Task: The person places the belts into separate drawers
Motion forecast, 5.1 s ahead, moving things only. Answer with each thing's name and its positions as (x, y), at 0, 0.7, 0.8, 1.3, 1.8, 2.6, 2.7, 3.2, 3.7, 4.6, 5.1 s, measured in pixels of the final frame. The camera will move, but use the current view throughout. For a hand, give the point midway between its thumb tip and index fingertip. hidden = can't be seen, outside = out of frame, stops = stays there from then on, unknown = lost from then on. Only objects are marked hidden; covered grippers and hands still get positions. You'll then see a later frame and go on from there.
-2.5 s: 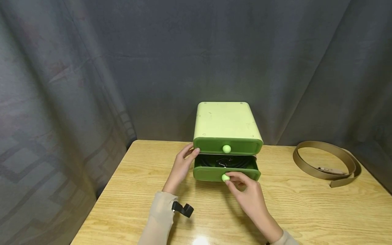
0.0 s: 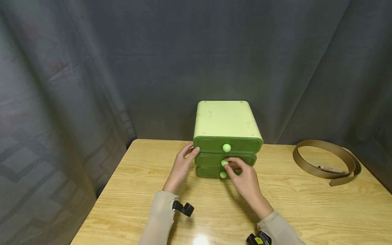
green bottom drawer with round knob: (222, 173) (222, 173) (222, 173) (222, 173) (222, 173) (223, 172) (223, 172) (223, 173) (223, 175) (223, 178) (223, 181)
left hand: (199, 145) (199, 149) (200, 150) (204, 156) stops
right hand: (227, 165) (231, 166) (232, 167) (233, 170) (230, 176) (226, 177) (224, 177) (223, 177) (222, 180) (223, 188) (223, 194)

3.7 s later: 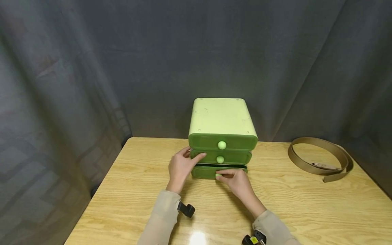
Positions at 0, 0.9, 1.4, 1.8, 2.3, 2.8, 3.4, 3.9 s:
green bottom drawer with round knob: (219, 172) (220, 176) (220, 179) (220, 181) (221, 183) stops
right hand: (219, 178) (220, 186) (220, 192) (220, 198) (221, 204) (222, 206) (221, 208) (224, 209)

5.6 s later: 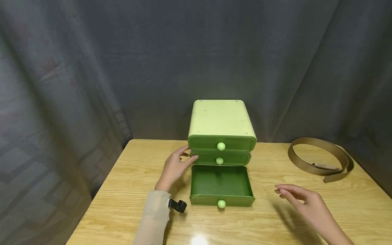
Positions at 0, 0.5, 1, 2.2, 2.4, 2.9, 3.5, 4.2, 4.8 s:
right hand: (282, 190) (296, 185) (310, 176) (332, 169) (333, 170) (330, 169) (331, 171) (324, 174) (327, 169)

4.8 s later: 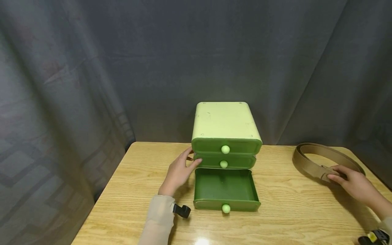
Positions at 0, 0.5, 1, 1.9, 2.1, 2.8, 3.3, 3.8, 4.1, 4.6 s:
tan coiled belt: (326, 164) (325, 164) (320, 166) (310, 176) (306, 180) (296, 183) (288, 185) (278, 184) (271, 184) (257, 184)
right hand: (335, 173) (337, 171) (337, 170) (330, 179) (327, 182) (318, 189) (311, 191) (301, 193) (294, 192) (278, 193)

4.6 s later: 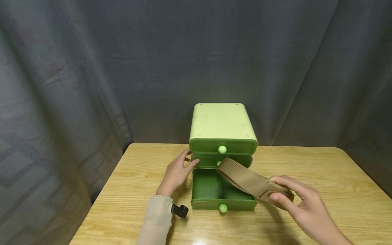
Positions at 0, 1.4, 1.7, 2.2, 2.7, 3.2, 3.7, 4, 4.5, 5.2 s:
tan coiled belt: (253, 183) (226, 183) (225, 183) (222, 185) (220, 186) stops
right hand: (273, 192) (242, 188) (240, 189) (236, 190) (234, 190) (234, 190) (235, 189) (234, 189) (232, 188) (231, 189)

